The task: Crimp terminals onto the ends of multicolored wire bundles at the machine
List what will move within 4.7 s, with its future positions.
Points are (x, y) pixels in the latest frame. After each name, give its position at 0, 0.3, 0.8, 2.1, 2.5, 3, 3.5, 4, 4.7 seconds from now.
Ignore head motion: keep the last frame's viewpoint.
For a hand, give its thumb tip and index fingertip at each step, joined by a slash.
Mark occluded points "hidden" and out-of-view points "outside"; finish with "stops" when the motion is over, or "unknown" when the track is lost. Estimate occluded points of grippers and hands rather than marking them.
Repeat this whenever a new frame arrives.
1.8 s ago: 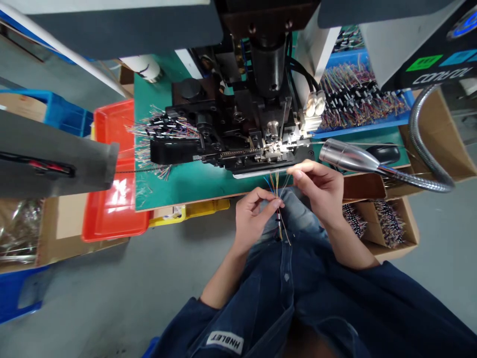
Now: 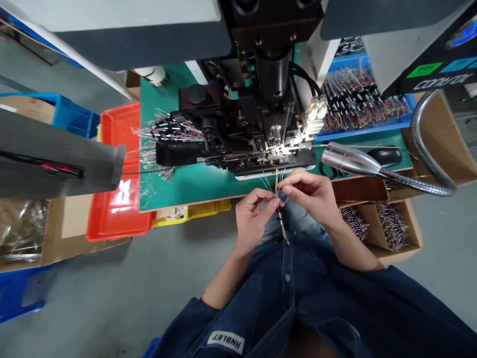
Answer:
multicolored wire bundle with black sleeve: (279, 210) (279, 210) (277, 209) (274, 197) (272, 188) (271, 182) (273, 180) stops
left hand: (279, 199)/(274, 202) (282, 201)/(278, 204) (281, 201)/(277, 203) (274, 186)/(269, 191) (270, 178)/(268, 183) (267, 173)/(265, 177) (271, 175)/(269, 180) stops
right hand: (281, 189)/(280, 188) (277, 201)/(276, 198) (280, 198)/(277, 194) (274, 178)/(267, 180) (274, 160)/(269, 172) (274, 157)/(270, 170) (271, 161)/(266, 169) (275, 157)/(269, 171) (269, 160)/(263, 168)

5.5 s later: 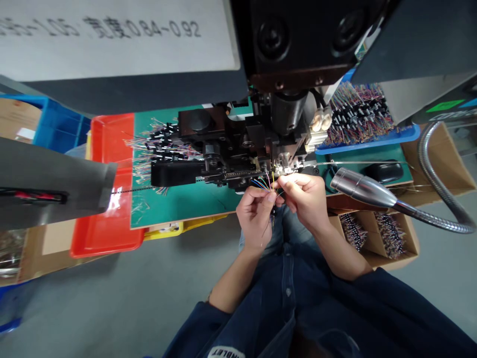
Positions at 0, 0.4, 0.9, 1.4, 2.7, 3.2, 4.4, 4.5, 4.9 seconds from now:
right hand: (278, 176)/(272, 189) (276, 179)/(270, 190) (276, 176)/(270, 188) (276, 180)/(269, 188) (270, 186)/(267, 199) (276, 182)/(269, 193) (276, 178)/(270, 189) stops

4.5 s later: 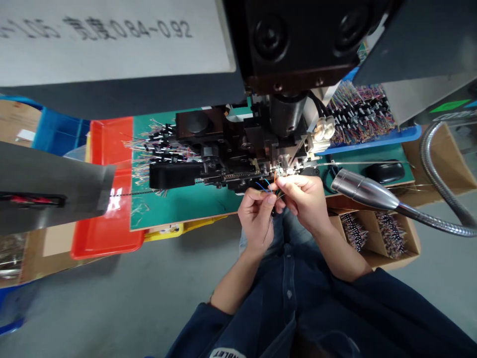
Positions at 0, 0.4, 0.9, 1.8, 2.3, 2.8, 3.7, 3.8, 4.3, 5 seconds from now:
multicolored wire bundle with black sleeve: (277, 196) (276, 196) (277, 196) (278, 195) (278, 195) (280, 195) (280, 196) (282, 197) (304, 215) (403, 105)
left hand: (272, 194)/(269, 202) (270, 193)/(270, 198) (272, 194)/(271, 199) (273, 195)/(273, 202) (272, 193)/(271, 200) (277, 196)/(274, 203) (277, 195)/(272, 200) (277, 196)/(272, 201) (290, 211)/(288, 206) (288, 222)/(286, 221)
right hand: (276, 178)/(269, 190) (276, 176)/(268, 189) (276, 178)/(271, 191) (275, 180)/(268, 189) (277, 177)/(269, 189) (272, 182)/(268, 192) (275, 182)/(270, 189) (282, 189)/(276, 190) (312, 224)/(311, 226) (408, 116)/(399, 113)

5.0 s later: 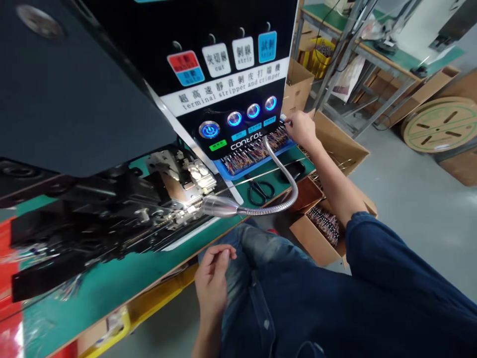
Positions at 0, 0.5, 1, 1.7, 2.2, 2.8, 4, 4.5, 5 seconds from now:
multicolored wire bundle with black sleeve: hidden hidden hidden (150, 280) (208, 265) (210, 266) (214, 262) (208, 269) (210, 266)
left hand: (227, 250)/(229, 249) (137, 273)/(132, 267) (97, 265)/(78, 259) (154, 283)/(148, 283) (201, 272)/(198, 268) (196, 253)/(203, 251) (216, 256)/(213, 257) (209, 257)/(208, 257) (211, 257)/(212, 259)

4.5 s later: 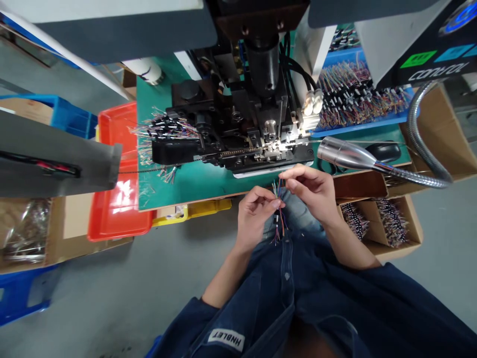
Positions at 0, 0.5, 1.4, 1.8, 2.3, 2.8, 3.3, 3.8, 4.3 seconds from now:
right hand: (284, 185)/(280, 183) (278, 196)/(282, 197) (278, 199)/(274, 200) (277, 201)/(278, 202) (280, 195)/(287, 202) (280, 193)/(276, 190) (280, 194)/(280, 198) (282, 185)/(279, 179) (278, 194)/(279, 194)

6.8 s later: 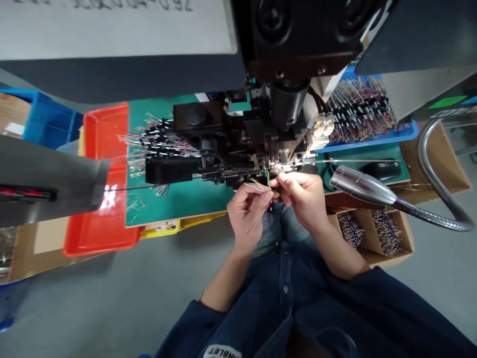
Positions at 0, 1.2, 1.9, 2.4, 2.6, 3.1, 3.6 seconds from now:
left hand: (271, 192)/(266, 195) (277, 195)/(274, 198) (269, 190)/(265, 195) (269, 191)/(268, 196) (272, 194)/(271, 196) (274, 197)/(273, 202) (271, 194)/(269, 196)
right hand: (277, 173)/(268, 185) (276, 183)/(272, 194) (275, 173)/(267, 185) (272, 178)/(265, 186) (273, 181)/(271, 193) (274, 187)/(264, 186) (274, 182)/(264, 185)

